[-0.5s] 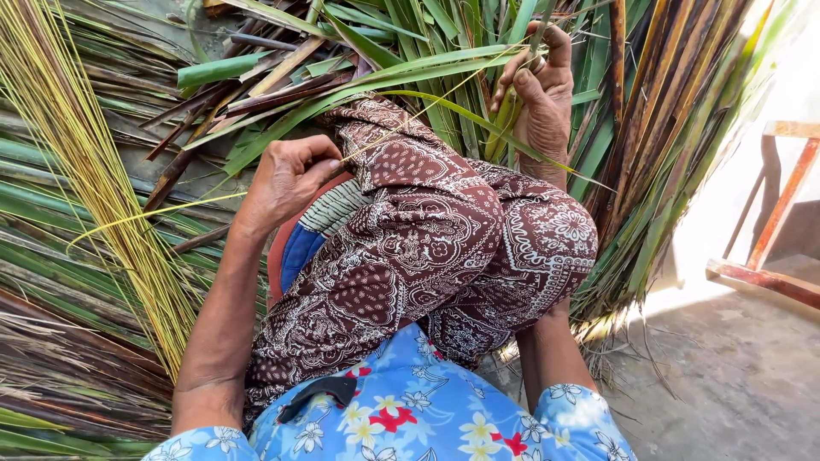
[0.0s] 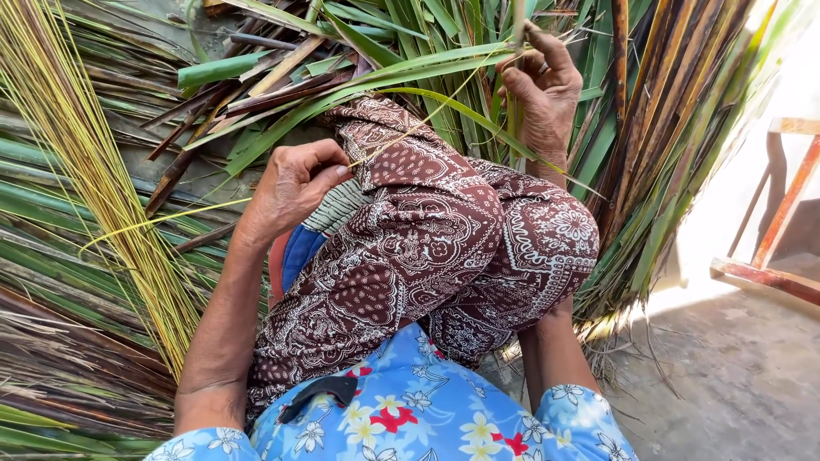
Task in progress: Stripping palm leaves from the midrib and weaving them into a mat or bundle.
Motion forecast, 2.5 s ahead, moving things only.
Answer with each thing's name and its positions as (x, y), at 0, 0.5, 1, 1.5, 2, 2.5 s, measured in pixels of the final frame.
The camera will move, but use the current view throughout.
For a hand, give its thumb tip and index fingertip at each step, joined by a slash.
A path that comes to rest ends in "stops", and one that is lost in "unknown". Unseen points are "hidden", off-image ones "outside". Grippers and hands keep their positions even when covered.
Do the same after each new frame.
knife with yellow-green handle: (516, 67) (568, 69) (491, 87) (554, 79) (501, 94) (500, 87)
thin yellow palm midrib: (343, 169) (308, 156) (394, 121) (373, 102) (408, 100) (432, 100)
left hand: (350, 169)/(347, 176) (306, 165)/(310, 172) (429, 92)/(433, 102) (358, 110)/(363, 118) (398, 99)/(396, 108) (451, 87)/(451, 98)
right hand: (502, 69)/(525, 26) (569, 49)/(602, 31) (484, 112)/(474, 55) (577, 61)/(601, 20) (497, 98)/(504, 40) (490, 107)/(490, 55)

